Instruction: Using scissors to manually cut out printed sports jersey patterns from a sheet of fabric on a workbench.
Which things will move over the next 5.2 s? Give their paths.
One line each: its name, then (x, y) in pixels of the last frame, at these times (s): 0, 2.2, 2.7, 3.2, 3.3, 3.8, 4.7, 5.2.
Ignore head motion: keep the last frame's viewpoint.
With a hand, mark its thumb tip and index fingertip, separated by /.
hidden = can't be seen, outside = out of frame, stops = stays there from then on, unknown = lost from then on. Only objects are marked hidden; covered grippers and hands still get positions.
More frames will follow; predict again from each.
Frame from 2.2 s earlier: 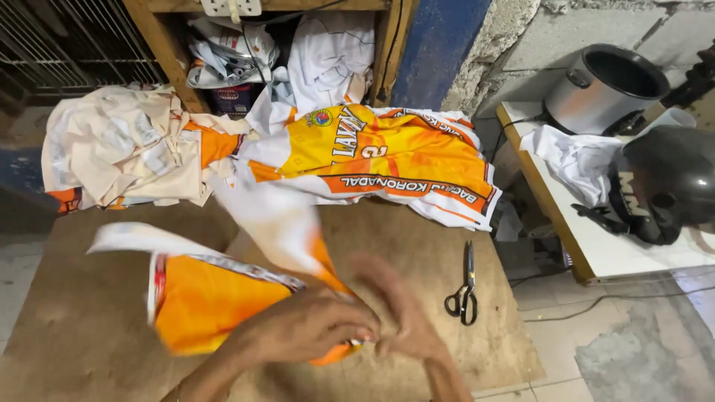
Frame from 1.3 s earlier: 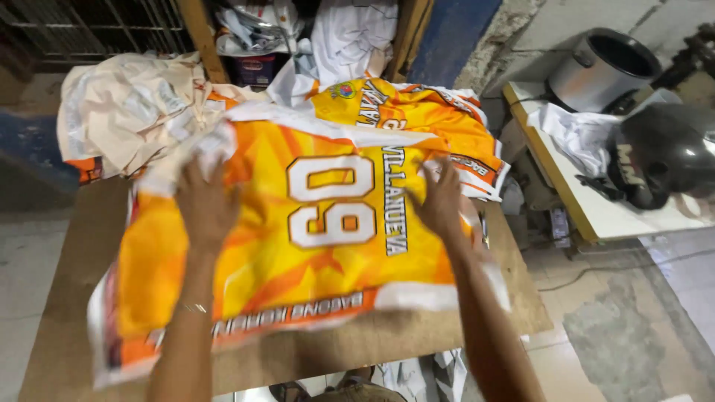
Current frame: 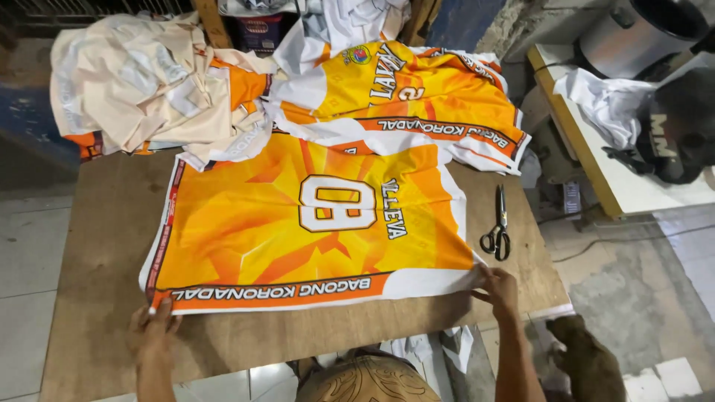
orange jersey fabric panel number 09: (313, 223) (289, 269) (299, 282) (293, 281) (297, 281) (292, 275) (289, 260) (298, 259)
left hand: (168, 301)/(155, 306) (148, 308)/(136, 325) (252, 272)/(255, 254) (237, 285)/(237, 270) (221, 279)/(217, 273) (178, 257)/(175, 252) (159, 224)/(157, 226) (156, 228)/(151, 223)
right hand: (480, 265)/(478, 274) (450, 284)/(472, 275) (408, 248)/(406, 240) (419, 245)/(417, 239) (420, 243)/(416, 238) (422, 223)/(425, 221) (417, 188)/(418, 187) (418, 190)/(417, 186)

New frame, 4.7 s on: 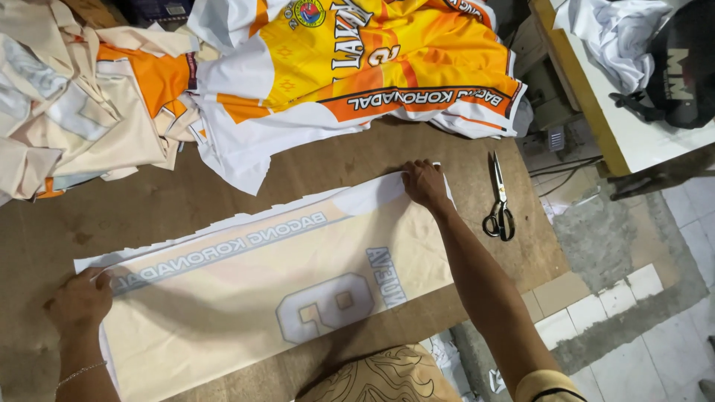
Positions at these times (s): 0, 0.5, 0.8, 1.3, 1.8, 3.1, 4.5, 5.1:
orange jersey fabric panel number 09: (274, 285) (285, 282) (304, 274) (303, 273) (254, 282) (305, 282) stops
black-handled scissors: (499, 203) (499, 203) (499, 203) (499, 203) (499, 203) (499, 203) (459, 323) (455, 316)
left hand: (105, 275)/(104, 274) (103, 281)/(94, 274) (102, 295)/(100, 288) (80, 286)/(61, 285) (194, 304)/(156, 295) (438, 271)/(435, 258) (440, 287)/(430, 265) (439, 286)/(433, 265)
right hand: (405, 174)/(405, 171) (407, 177)/(405, 170) (407, 176)/(409, 172) (408, 173)/(412, 169) (413, 253)/(424, 233) (491, 236)/(493, 230) (452, 350)/(463, 340) (442, 338)/(454, 334)

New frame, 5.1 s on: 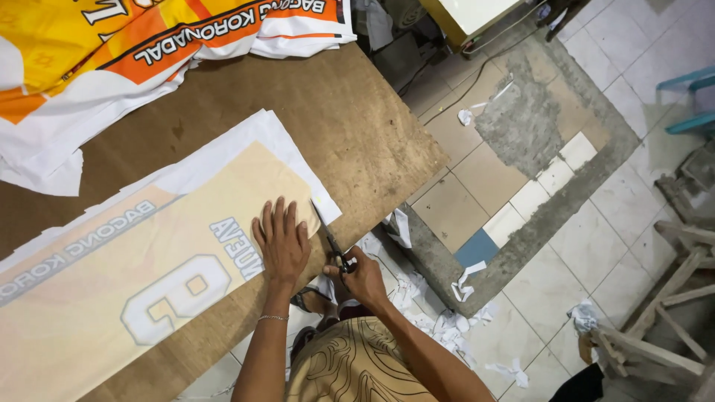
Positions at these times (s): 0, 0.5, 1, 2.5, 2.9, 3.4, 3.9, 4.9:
black-handled scissors: (334, 246) (314, 236) (306, 233) (311, 182) (307, 178) (292, 164) (292, 124) (238, 116)
left hand: (305, 221)/(294, 203) (303, 231)/(284, 200) (294, 225)/(289, 203) (319, 223)/(290, 202) stops
right hand: (322, 271)/(340, 263) (297, 256)/(316, 257) (290, 249)/(309, 254) (332, 213)/(334, 198) (330, 203)/(329, 195) (284, 193)/(311, 183) (324, 151)/(322, 123) (285, 133)/(278, 113)

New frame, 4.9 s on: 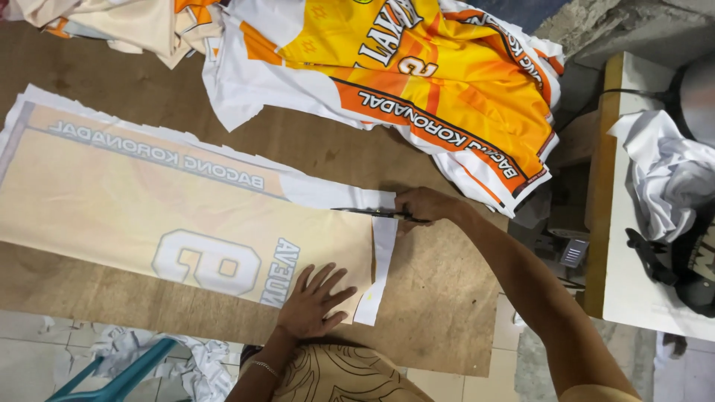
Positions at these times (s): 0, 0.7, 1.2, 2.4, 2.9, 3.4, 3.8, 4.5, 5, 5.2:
black-handled scissors: (383, 212) (353, 218) (324, 228) (269, 210) (327, 179) (354, 227) (319, 199) (306, 179) (305, 177) (290, 176)
white fabric offcut: hidden hidden hidden (351, 200) (380, 211) hidden hidden hidden hidden hidden
left hand: (347, 313)/(355, 288) (339, 314)/(349, 283) (256, 249)/(256, 231) (241, 243)/(246, 228) (377, 280)/(385, 266) (286, 235)/(287, 224) (233, 207)/(227, 187) (230, 182)/(224, 165) (222, 182)/(213, 163) (221, 181)/(210, 163)
right hand: (397, 238)/(406, 219) (358, 245)/(372, 227) (307, 257)/(334, 236) (247, 209)/(271, 224) (295, 224)/(336, 198) (344, 251)/(367, 236) (319, 229)/(329, 196) (303, 206)/(317, 178) (308, 205)/(322, 177) (288, 204)/(306, 177)

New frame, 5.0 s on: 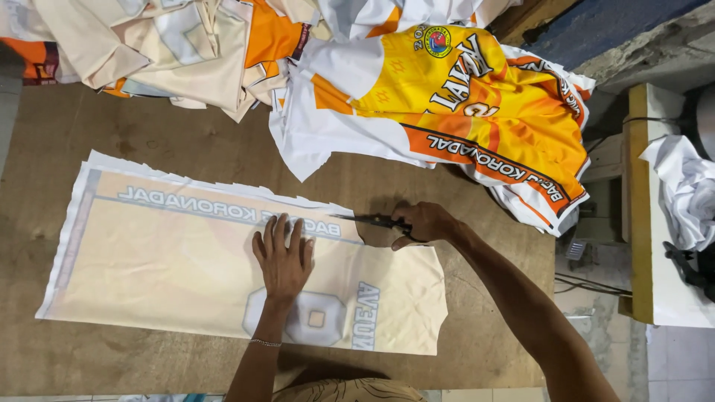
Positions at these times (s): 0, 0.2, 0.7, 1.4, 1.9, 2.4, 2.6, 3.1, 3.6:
black-handled scissors: (380, 221) (368, 223) (345, 218) (312, 210) (275, 202) (253, 200) (245, 198) (199, 195) (170, 190)
left hand: (311, 238)/(300, 220) (311, 238)/(297, 220) (312, 239)/(290, 222) (242, 235)/(225, 227) (172, 249)/(153, 236) (174, 249)/(153, 239) (166, 252)/(150, 239) (144, 255)/(139, 238) (127, 256)/(127, 237)
right hand: (391, 250)/(394, 219) (376, 253)/(380, 221) (355, 247)/(360, 217) (316, 242)/(326, 211) (279, 233)/(291, 206) (256, 229)/(266, 202) (246, 234)/(258, 199) (203, 232)/(224, 200) (169, 227)/(198, 194)

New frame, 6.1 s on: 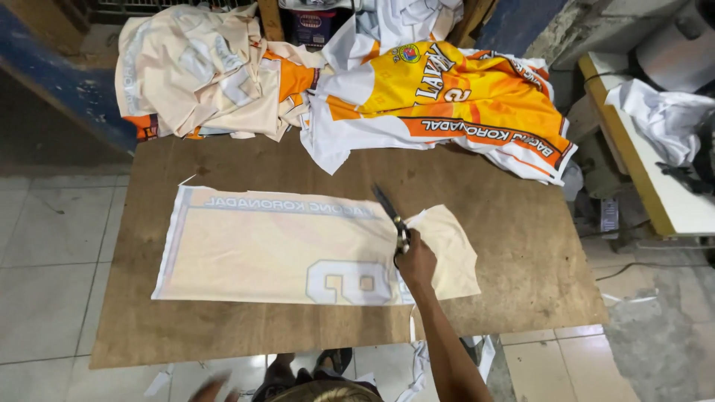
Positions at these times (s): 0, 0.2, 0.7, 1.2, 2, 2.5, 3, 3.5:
orange jersey fabric panel number 09: (313, 248) (306, 245) (332, 250) (387, 217) (369, 220) stops
black-handled scissors: (397, 223) (410, 239) (441, 256) (457, 205) (309, 339) (303, 324) (296, 298) (287, 269)
left hand: (238, 389)/(228, 369) (344, 291)/(341, 263) (410, 241)/(396, 212) (349, 258)/(341, 237) (286, 291)/(279, 276) (289, 299)/(272, 283) (289, 306)/(273, 289) (288, 303)/(275, 289)
right hand: (405, 251)/(409, 231) (425, 277)/(428, 253) (426, 281)/(443, 272) (460, 236)/(467, 224) (298, 348)/(311, 351) (290, 330)/(306, 338) (284, 306)/(303, 311) (277, 272)/(293, 284)

